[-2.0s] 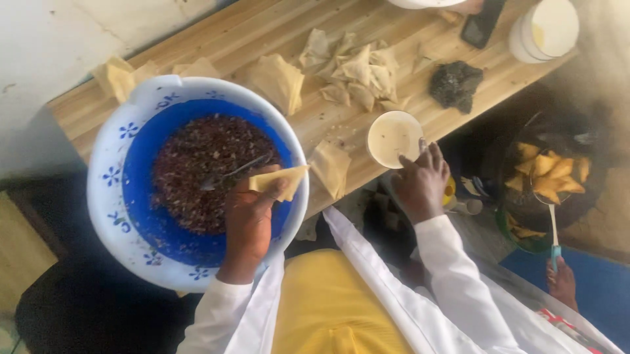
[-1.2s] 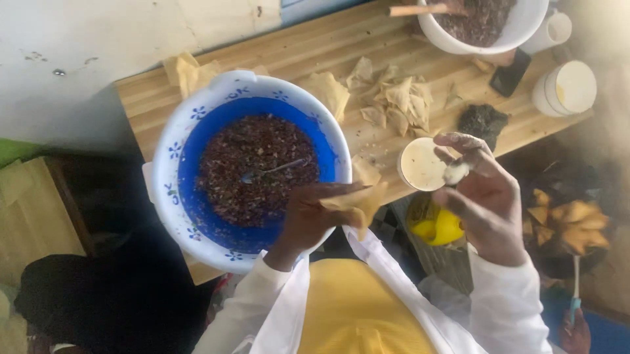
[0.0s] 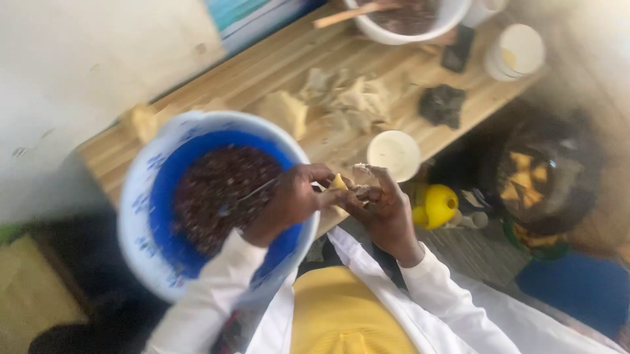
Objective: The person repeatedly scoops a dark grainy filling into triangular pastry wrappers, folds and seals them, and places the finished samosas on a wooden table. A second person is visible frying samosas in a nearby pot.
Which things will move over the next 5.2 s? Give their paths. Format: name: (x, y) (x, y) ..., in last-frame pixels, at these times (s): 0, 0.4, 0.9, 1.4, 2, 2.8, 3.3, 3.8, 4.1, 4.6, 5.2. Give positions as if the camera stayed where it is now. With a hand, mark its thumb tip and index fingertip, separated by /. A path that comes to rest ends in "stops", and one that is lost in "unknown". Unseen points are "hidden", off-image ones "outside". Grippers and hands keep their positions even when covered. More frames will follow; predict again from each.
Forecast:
filled samosa pastry: (338, 184) (409, 93) (389, 109) stops
filled samosa pastry: hidden hidden (331, 160) (326, 148) (281, 212) (196, 262) (173, 265) (238, 226) (249, 236) (247, 222) (264, 235)
metal spoon: (246, 198) (246, 198) (246, 198) (246, 198) (246, 198) (263, 171) (273, 220) (267, 208) (301, 187) (240, 197) (240, 197)
left hand: (347, 198)/(343, 183) (410, 96)/(405, 89) (364, 92)/(360, 83) (322, 168)/(326, 151) (279, 219)/(263, 180) (208, 275)/(175, 241) (197, 278)/(156, 245) (248, 251)/(216, 203) (262, 259)/(235, 213) (266, 248)/(255, 209) (283, 249)/(289, 226)
right hand: (348, 204)/(359, 170) (417, 169)/(427, 156) (336, 185)/(333, 169) (346, 183)/(354, 154) (284, 200)/(276, 176) (268, 165)/(260, 167) (273, 226)/(264, 223) (268, 233)/(253, 222) (294, 226)/(287, 204) (278, 264)/(250, 230) (277, 246)/(265, 217)

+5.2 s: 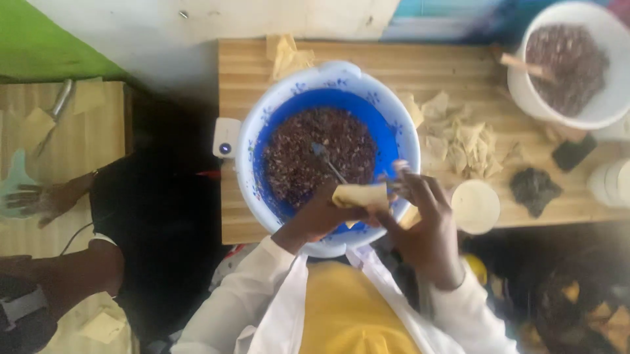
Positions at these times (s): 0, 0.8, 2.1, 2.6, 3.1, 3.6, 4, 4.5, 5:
filled samosa pastry: (360, 196) (351, 186) (392, 188) (509, 185) (484, 154) (484, 154) (484, 154) (484, 154) hidden
stack of folded pastry wrappers: (411, 110) (411, 110) (411, 110) (411, 110) (411, 110) (394, 74) (422, 154) (420, 183) (425, 189)
left hand: (370, 216)/(380, 201) (374, 186)/(375, 175) (398, 178)/(400, 164) (517, 186)/(516, 177) (445, 97)/(448, 76) (222, 158)/(217, 142) (277, 180)/(276, 154) (349, 193)/(351, 166) (323, 201)/(329, 176)
right hand: (380, 211)/(393, 179) (450, 222)/(459, 209) (400, 213)/(430, 201) (509, 219)/(553, 212) (409, 124)/(421, 120) (368, 90)/(394, 89) (394, 168)/(428, 158) (391, 205)/(423, 184) (391, 205)/(423, 185)

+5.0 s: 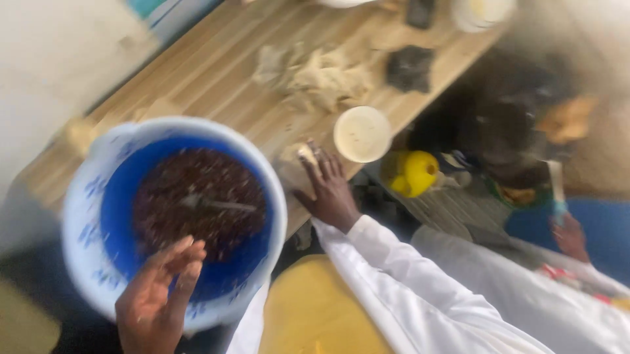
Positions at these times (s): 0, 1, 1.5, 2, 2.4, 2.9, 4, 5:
yellow oil bottle: (411, 173) (424, 176) (410, 188) (474, 194) (520, 203) (512, 210) (526, 215) (536, 218)
left hand: (195, 268)/(184, 242) (275, 230)/(283, 214) (288, 212)/(295, 197) (346, 199)/(348, 186) (328, 193)/(328, 182) (329, 186)/(327, 174) (307, 197)/(307, 187) (322, 195)/(321, 181)
right hand: (294, 192)/(303, 154) (414, 184)/(417, 184) (401, 202)/(404, 192) (469, 192)/(479, 190) (529, 179)/(539, 180) (522, 177)/(532, 188) (518, 173)/(538, 188) (523, 172)/(547, 189)

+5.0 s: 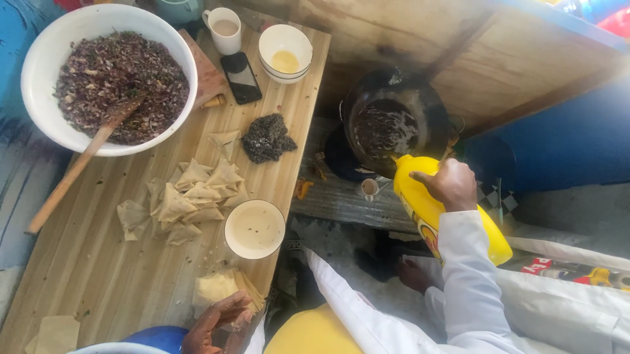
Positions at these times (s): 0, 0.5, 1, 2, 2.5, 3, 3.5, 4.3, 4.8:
yellow oil bottle: (443, 209) (446, 211) (444, 210) (315, 227) hidden hidden hidden (351, 193) (351, 193)
left hand: (246, 312)/(240, 295) (248, 314)/(242, 296) (248, 326)/(242, 305) outside outside outside outside outside outside
right hand: (412, 172)/(441, 171) (412, 173)/(440, 171) (414, 170)/(444, 169) (316, 225)/(320, 218) (284, 264)/(284, 253) (290, 330)/(282, 323) (267, 338)/(259, 336) (227, 302)/(193, 301) (236, 307)/(214, 290)

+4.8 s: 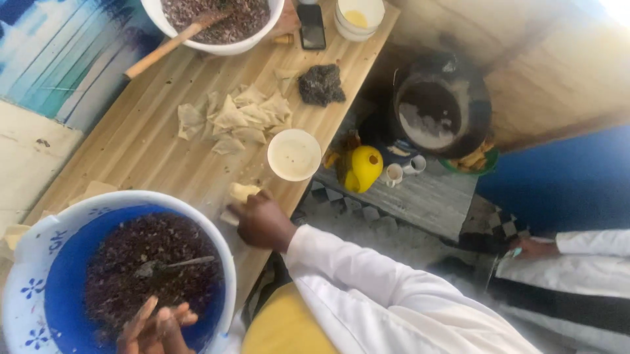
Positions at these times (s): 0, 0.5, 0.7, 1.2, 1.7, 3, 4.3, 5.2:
filled samosa pastry: (242, 194) (219, 225) (192, 236) (116, 292) outside outside (107, 340) (122, 344)
metal spoon: (175, 265) (175, 265) (175, 265) hidden hidden hidden (49, 344) outside
left hand: (166, 312)/(154, 304) (205, 236)/(207, 210) (204, 252)/(171, 220) (140, 277)/(89, 275) (132, 350)/(75, 333) outside (130, 339)/(77, 319) (150, 345)/(121, 313)
right hand: (243, 226)/(230, 206) (256, 187)/(247, 185) (213, 215)/(198, 192) (108, 284)/(68, 282) (11, 334)/outside (217, 217)/(214, 214) (134, 296)/(105, 304) outside

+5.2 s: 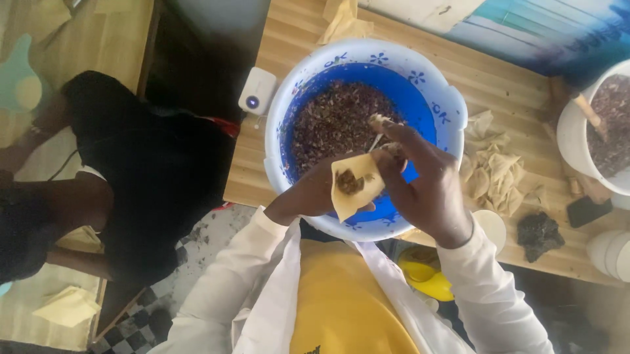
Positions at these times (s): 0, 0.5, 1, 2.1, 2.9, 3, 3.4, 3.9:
filled samosa pastry: (354, 184) (358, 191) (323, 180) (368, 182) (366, 172) (366, 177) (414, 199) (418, 191)
metal spoon: (376, 142) (372, 161) (360, 164) (435, 174) (393, 180) (396, 177) (409, 165) hidden
left hand: (369, 211)/(378, 173) (362, 208)/(374, 166) (339, 202)/(346, 166) (373, 204)/(383, 158) (384, 204)/(393, 182) (382, 203)/(392, 193) (401, 193)/(414, 184) (417, 186)/(418, 174)
right hand: (382, 158)/(380, 123) (375, 169)/(367, 130) (371, 162)/(364, 155) (451, 200)/(447, 182) (392, 224)/(390, 191) (386, 221)/(381, 204) (435, 228)/(457, 200) (419, 214)/(441, 199)

